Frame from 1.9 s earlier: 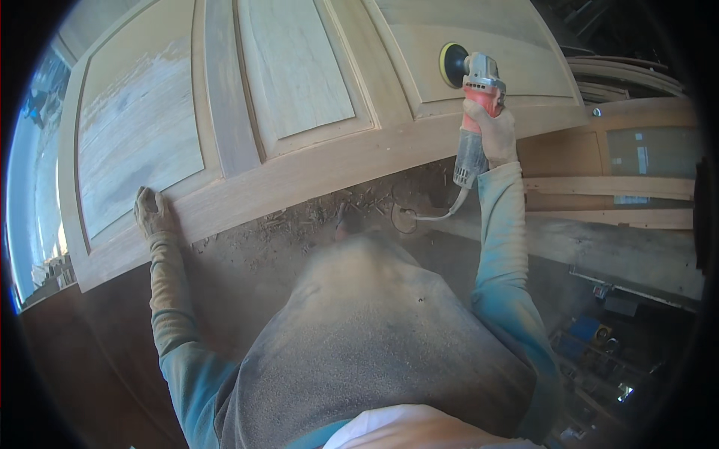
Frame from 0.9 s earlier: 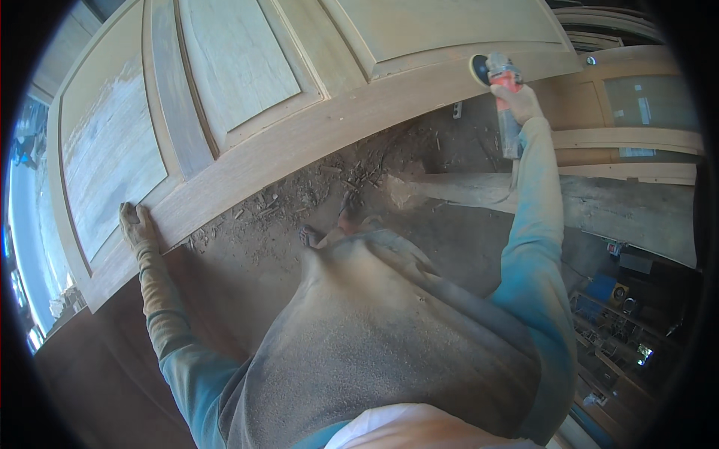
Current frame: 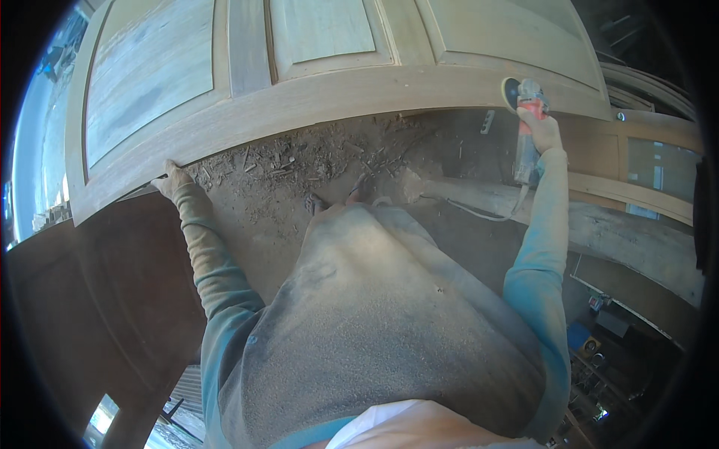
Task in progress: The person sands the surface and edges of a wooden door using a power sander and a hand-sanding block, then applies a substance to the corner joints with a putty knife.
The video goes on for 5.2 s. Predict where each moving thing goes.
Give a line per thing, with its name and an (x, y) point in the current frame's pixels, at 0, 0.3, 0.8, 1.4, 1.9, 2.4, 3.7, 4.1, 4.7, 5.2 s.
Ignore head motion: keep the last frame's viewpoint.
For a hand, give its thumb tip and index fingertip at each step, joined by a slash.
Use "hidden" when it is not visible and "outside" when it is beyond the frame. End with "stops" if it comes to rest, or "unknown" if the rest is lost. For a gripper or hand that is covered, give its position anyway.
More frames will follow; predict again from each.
red and grey power sander: (530, 114) (369, 99) (477, 98) (336, 111) (550, 106) (482, 98) (235, 131) (324, 181) (479, 148) (558, 128)
sander power cord: (489, 217) (422, 226) (444, 224) (488, 206) (513, 194) hidden (283, 245) (326, 239) (384, 231) (457, 167)
left hand: (164, 159)/(154, 177) (191, 162)/(188, 163) (255, 283)/(247, 285) (252, 171)/(252, 168) (261, 263)/(260, 269) (293, 160)/(292, 161) (226, 230)/(229, 228) (305, 247)/(334, 223) (454, 204)/(448, 179) (535, 148)/(532, 121)
right hand: (520, 110)/(524, 113) (363, 117)/(392, 102) (464, 97)/(469, 99) (334, 133)/(372, 107) (542, 104)/(547, 112) (480, 110)/(497, 107) (218, 151)/(253, 126) (298, 195)/(329, 167) (489, 300)/(489, 293) (552, 285)/(542, 278)

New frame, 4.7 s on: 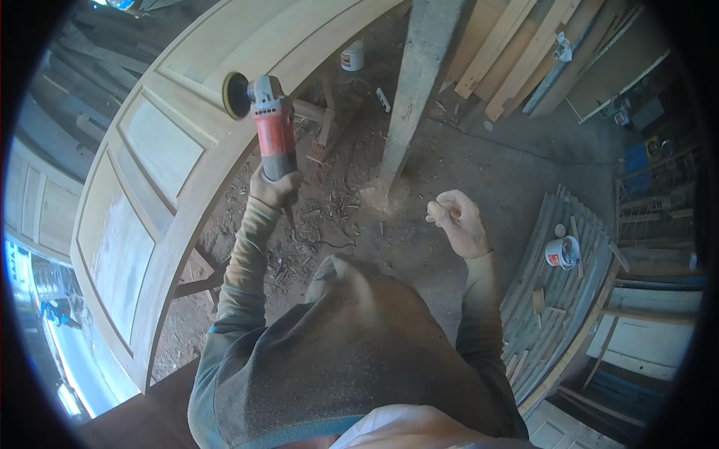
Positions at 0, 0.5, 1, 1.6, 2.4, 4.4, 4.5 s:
red and grey power sander: (273, 129) (349, 46) (415, 39) (464, 38) outside outside outside
sander power cord: (303, 240) (311, 151) hidden hidden (458, 28) outside outside
left hand: (300, 174)/(290, 165) (347, 77)/(330, 67) (391, 63)/(380, 52) (301, 85)/(287, 101) (399, 121)/(398, 105) (406, 31)/(409, 44) (407, 33)/(411, 46)
right hand: (430, 206)/(435, 203) (498, 131)/(490, 139) (428, 42)/(411, 50) (462, 36)/(456, 35) outside outside outside

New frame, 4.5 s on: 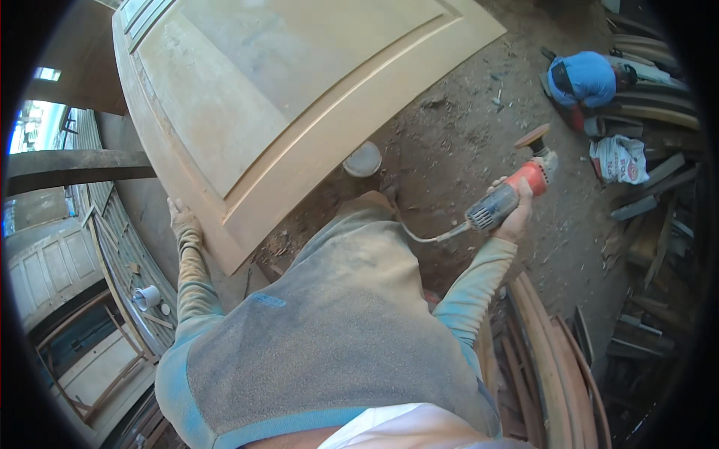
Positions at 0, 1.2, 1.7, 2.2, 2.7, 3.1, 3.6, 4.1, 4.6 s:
red and grey power sander: (520, 185) (556, 53) (575, 10) outside outside outside outside (509, 6) (532, 60)
sander power cord: (416, 238) (548, 116) (563, 61) (549, 29) (546, 24) (528, 23) (522, 21) hidden hidden
left hand: (176, 199)/(166, 198) (346, 139)/(311, 146) (434, 97)/(440, 105) (437, 83)/(417, 83) (438, 127)/(427, 130) (485, 84)/(474, 91) (512, 74)/(505, 82) (528, 20)/(512, 21) (550, 73)/(537, 74)
right hand: (524, 181)/(508, 177) (556, 53)/(550, 54) (575, 6)/(570, 10) outside outside outside outside (514, 6)/(506, 8) (536, 61)/(529, 65)

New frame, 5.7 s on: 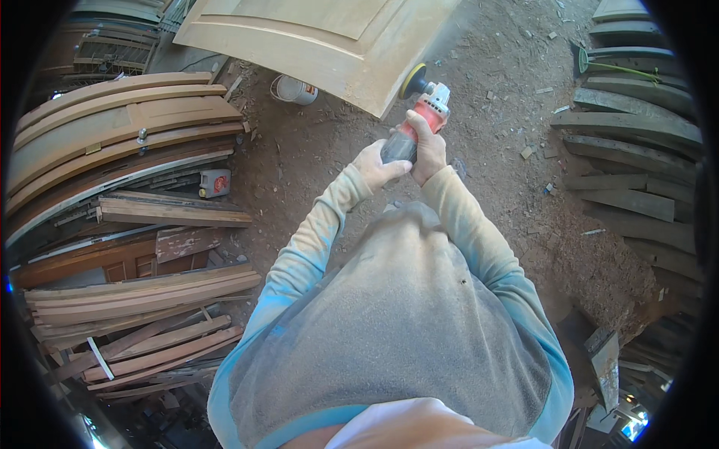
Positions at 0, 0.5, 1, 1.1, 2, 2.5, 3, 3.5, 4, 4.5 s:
red and grey power sander: (419, 121) (411, 144) (463, 50) (472, 40) (465, 55) outside (491, 10) outside outside outside
left hand: (406, 171)/(400, 155) (397, 197)/(382, 157) (461, 88)/(443, 65) (469, 74)/(451, 53) (463, 92)/(438, 67) (506, 11)/outside (493, 36)/(470, 19) outside outside outside
right hand: (410, 118)/(407, 123) (400, 141)/(399, 142) (458, 43)/(452, 52) (467, 31)/(461, 41) (459, 46)/(454, 55) outside (487, 4)/(480, 12) outside outside outside

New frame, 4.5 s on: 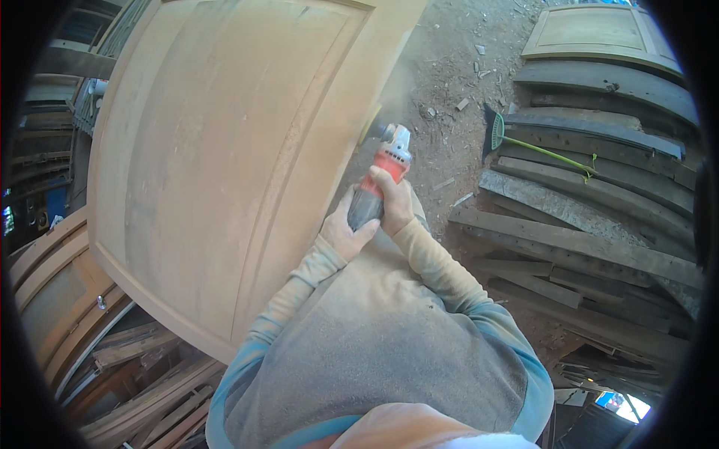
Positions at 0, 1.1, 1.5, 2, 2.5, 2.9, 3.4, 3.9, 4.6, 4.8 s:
red and grey power sander: (382, 173) (382, 165) (399, 124) (347, 243) (381, 158) (360, 205) (405, 104) (447, 15) (431, 60) (443, 31)
left hand: (377, 223)/(353, 185) (379, 215)/(353, 179) (390, 175)/(370, 145) (340, 289)/(318, 255) (374, 210)/(352, 175) (353, 254)/(335, 217) (404, 153)/(377, 120) (448, 46)/(424, 26) (433, 96)/(407, 70) (445, 61)/(419, 40)
right hand: (376, 169)/(374, 165) (374, 162)/(369, 158) (390, 123)/(383, 127) (336, 244)/(335, 236) (373, 156)/(368, 152) (352, 202)/(350, 196) (399, 99)/(393, 101) (443, 9)/(434, 16) (424, 52)/(418, 57) (437, 23)/(430, 30)

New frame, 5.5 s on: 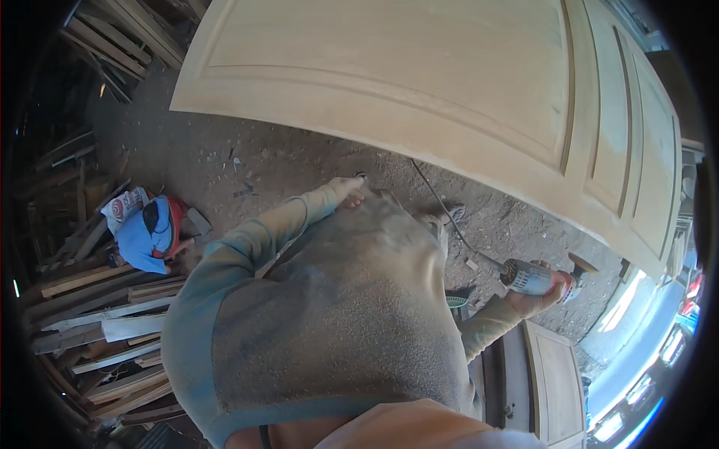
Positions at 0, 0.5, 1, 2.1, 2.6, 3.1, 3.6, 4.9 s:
red and grey power sander: (547, 281) (538, 271) (428, 161) (185, 60) (305, 214) (489, 362) (522, 363) (581, 360)
sander power cord: (444, 211) (402, 194) (340, 160) hidden (119, 255) (308, 307) (462, 313) (565, 340)
left hand: (362, 184)/(366, 191) (318, 119)/(327, 117) (230, 105)/(235, 104) unknown
right hand: (566, 282)/(562, 264) (553, 272)/(540, 248) (448, 160)/(445, 132) (166, 46)/(197, 28) (303, 227)/(324, 189) (496, 367)/(495, 340) (535, 365)/(532, 355) (587, 360)/(582, 355)

